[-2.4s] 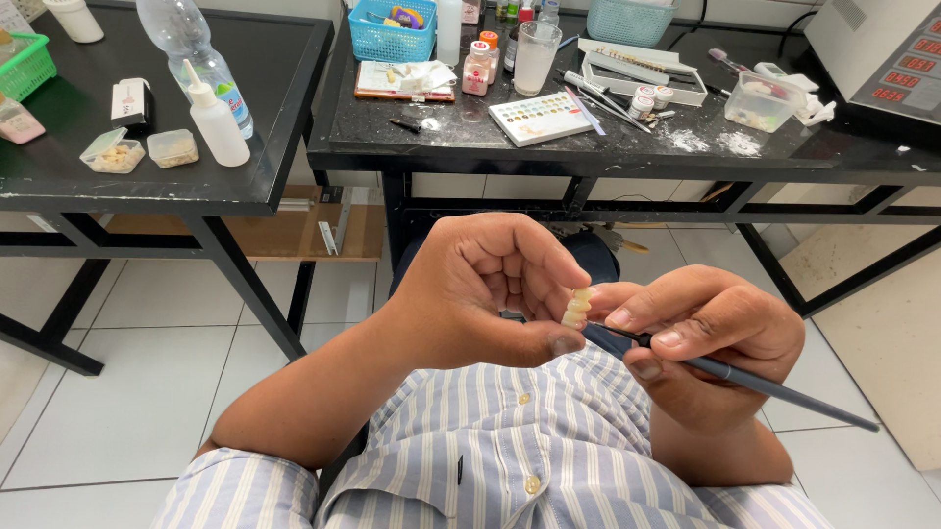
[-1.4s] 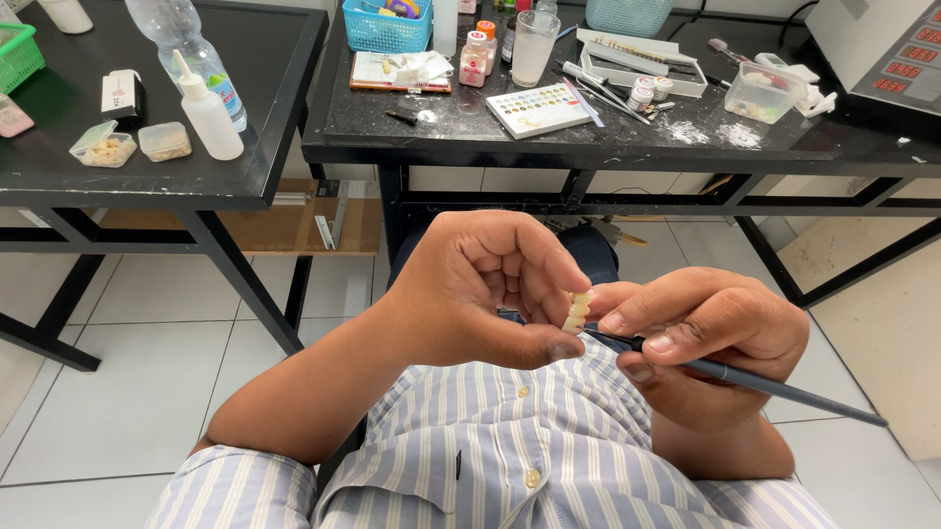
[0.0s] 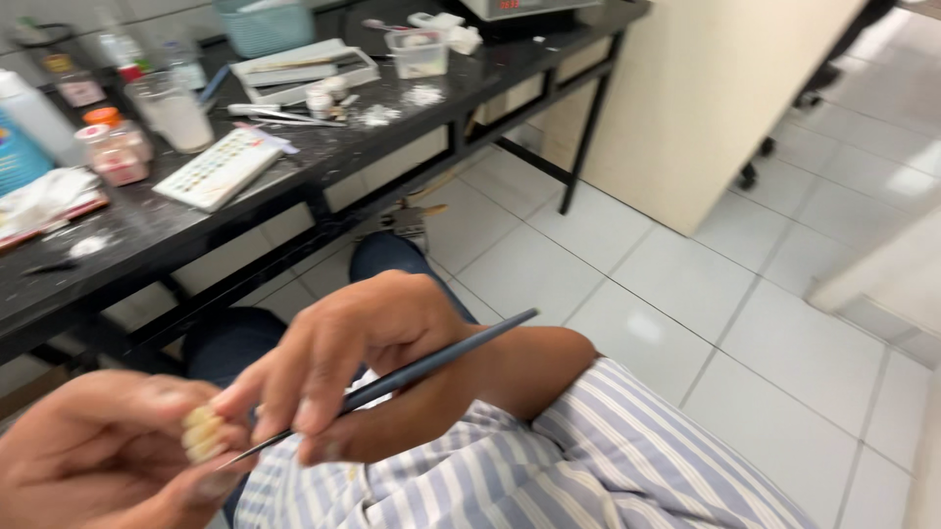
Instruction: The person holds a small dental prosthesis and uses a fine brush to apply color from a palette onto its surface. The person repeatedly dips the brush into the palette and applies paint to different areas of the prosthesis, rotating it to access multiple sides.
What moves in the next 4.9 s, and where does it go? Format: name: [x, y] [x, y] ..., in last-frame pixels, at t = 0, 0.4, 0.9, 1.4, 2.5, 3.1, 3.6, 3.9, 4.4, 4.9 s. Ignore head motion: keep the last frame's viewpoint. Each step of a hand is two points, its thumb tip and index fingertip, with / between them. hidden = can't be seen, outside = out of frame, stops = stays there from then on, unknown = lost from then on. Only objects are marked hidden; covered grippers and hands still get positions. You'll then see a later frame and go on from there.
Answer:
small ivory dental bridge: [203, 433] [141, 384] [194, 380] [263, 358] [226, 326] [237, 360] [259, 358] [279, 344] [268, 344] [270, 339]
fine brush with dark gray handle: [390, 384] [369, 373] [400, 338] [389, 348] [339, 306] [340, 325] [354, 315] [373, 307] [363, 305] [379, 303]
left hand: [216, 458]/[201, 405] [132, 357]/[185, 382] [172, 394]/[214, 351] [261, 390]/[270, 333] [206, 352]/[226, 338] [209, 374]/[219, 365] [250, 380]/[247, 366] [268, 365]/[261, 362] [261, 360]/[246, 346] [272, 366]/[262, 332]
right hand: [317, 446]/[301, 413] [323, 413]/[336, 396] [348, 374]/[322, 374] [300, 366]/[289, 319] [244, 325]/[239, 306] [281, 376]/[278, 348] [282, 364]/[271, 342] [293, 344]/[284, 323] [285, 343]/[278, 325] [298, 335]/[297, 326]

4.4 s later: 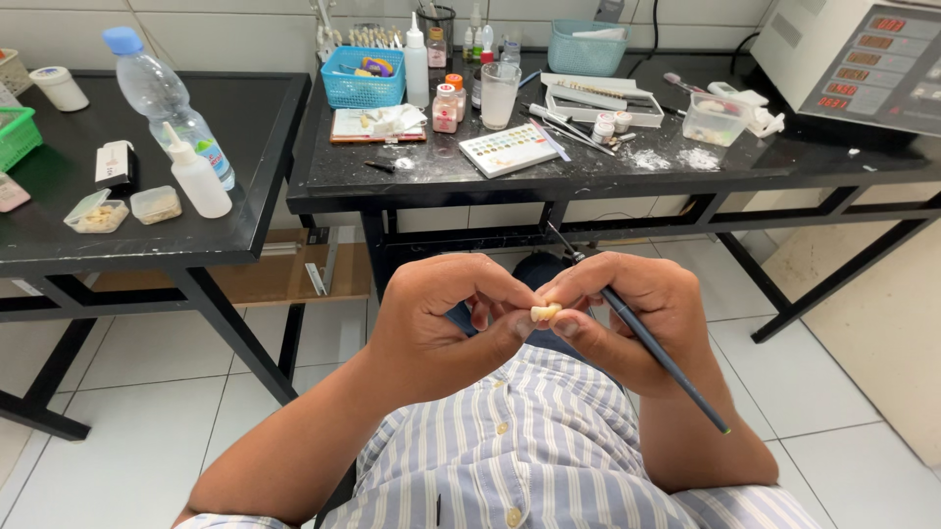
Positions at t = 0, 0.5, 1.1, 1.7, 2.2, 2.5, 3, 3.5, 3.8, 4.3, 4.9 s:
small ivory dental bridge: [544, 313] [546, 310] [511, 294] [515, 328] [520, 334] [521, 339] [527, 343] [531, 347] stops
fine brush with dark gray handle: [637, 328] [645, 333] [700, 362] stops
left hand: [535, 322]/[532, 305] [542, 331]/[547, 302] [512, 312]/[513, 282] [517, 352]/[514, 314] [524, 355]/[525, 317] [529, 358]/[529, 321] [533, 360]/[534, 324] [537, 364]/[538, 328] [538, 366]/[538, 329] stops
right hand: [557, 320]/[553, 303] [567, 319]/[560, 311] [657, 308]/[598, 293] [619, 361]/[615, 325] [620, 346]/[619, 327] [619, 349]/[628, 323] [621, 350]/[635, 321] [618, 352]/[632, 329] [615, 349]/[631, 330] [613, 351]/[630, 334] [622, 353]/[636, 336]

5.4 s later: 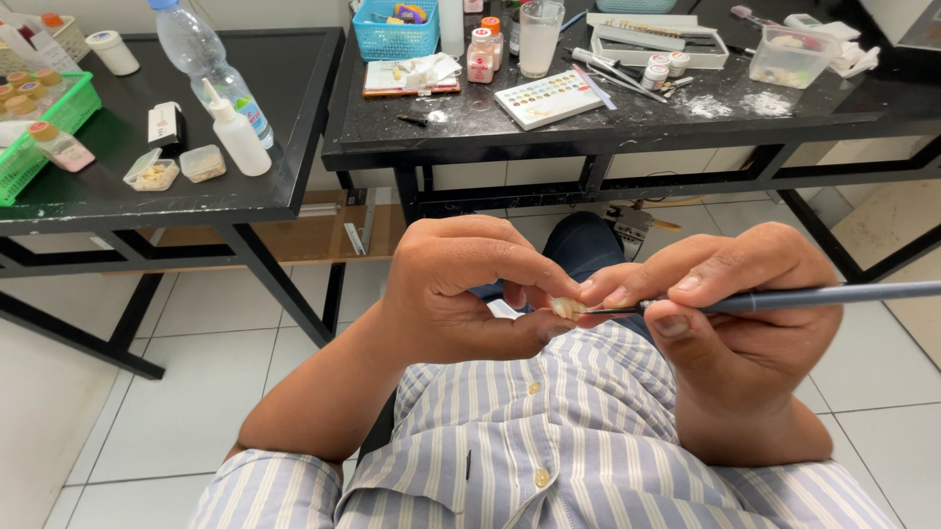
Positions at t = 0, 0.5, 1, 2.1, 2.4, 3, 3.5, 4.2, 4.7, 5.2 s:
small ivory dental bridge: [568, 309] [481, 288] [585, 282] [685, 317] [679, 307] [634, 296] [552, 267] [566, 287] [566, 296] [572, 317]
fine brush with dark gray handle: [765, 300] [811, 291] [701, 303] [797, 358] [785, 343] [735, 331] [661, 284] [713, 357] [687, 390] [721, 440]
left hand: [570, 327]/[568, 287] [501, 303]/[503, 257] [576, 290]/[575, 247] [671, 327]/[680, 298] [659, 321]/[666, 288] [621, 325]/[622, 278] [552, 294]/[538, 253] [570, 304]/[554, 268] [567, 309]/[549, 281] [579, 332]/[558, 303]
right hand: [670, 295]/[682, 277] [781, 301]/[737, 275] [659, 305]/[617, 283] [721, 323]/[697, 313] [713, 313]/[689, 306] [670, 305]/[637, 300] [630, 286]/[586, 257] [654, 321]/[687, 281] [623, 352]/[670, 332] [626, 382]/[668, 369]

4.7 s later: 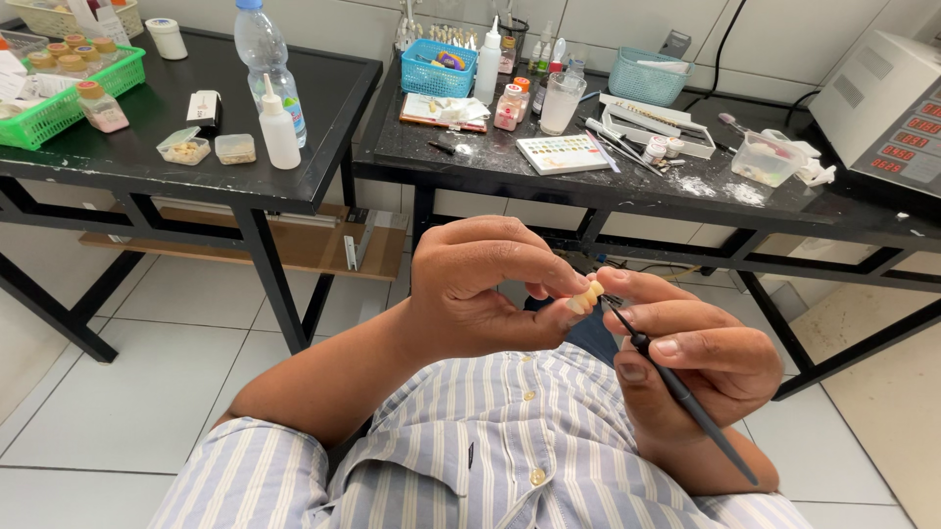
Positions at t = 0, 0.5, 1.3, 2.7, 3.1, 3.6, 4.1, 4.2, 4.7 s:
small ivory dental bridge: [585, 298] [588, 318] [588, 321] [588, 326] [588, 326] [587, 326] [576, 317] [554, 327] [534, 325]
fine brush with dark gray handle: [679, 391] [705, 434] [702, 439] [713, 435] [712, 435] [711, 435] [719, 424] [699, 420] [699, 433]
left hand: [583, 311]/[574, 283] [591, 333]/[579, 303] [593, 336]/[581, 307] [591, 330]/[582, 314] [591, 330]/[582, 316] [592, 331]/[579, 313] [573, 320]/[560, 299] [567, 329]/[556, 299] [539, 345]/[537, 302]
right hand: [627, 354]/[669, 341] [629, 379]/[665, 371] [621, 376]/[656, 372] [622, 382]/[659, 370] [622, 384]/[652, 369] [621, 385]/[652, 373] [645, 388]/[655, 383] [639, 394]/[651, 390] [632, 403]/[662, 397]

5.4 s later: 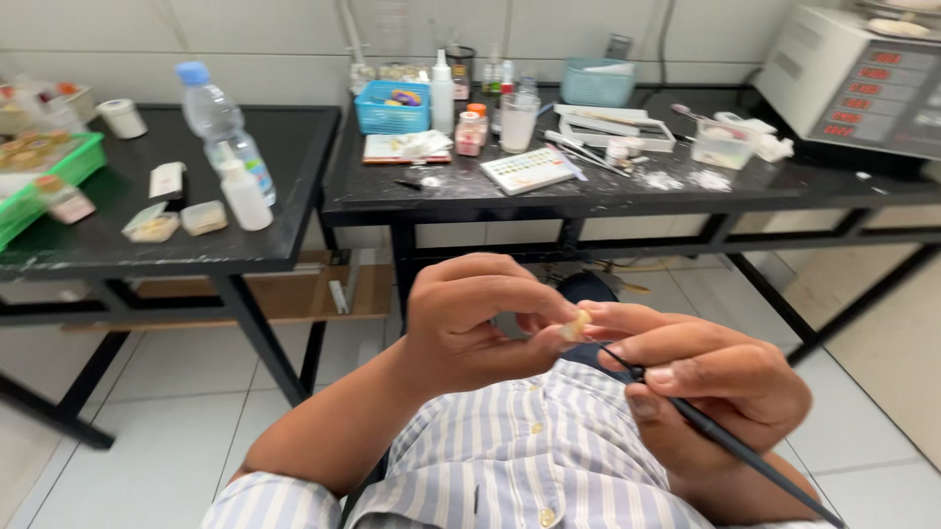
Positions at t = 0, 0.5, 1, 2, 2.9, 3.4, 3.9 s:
fine brush with dark gray handle: [715, 432] [698, 437] [697, 442] [707, 435] [704, 447] [707, 443] [707, 435]
right hand: [630, 388]/[656, 371] [607, 378]/[633, 362] [603, 383]/[629, 370] [616, 390]/[641, 369] [604, 391]/[633, 380] [608, 384]/[634, 373] [607, 381]/[632, 370]

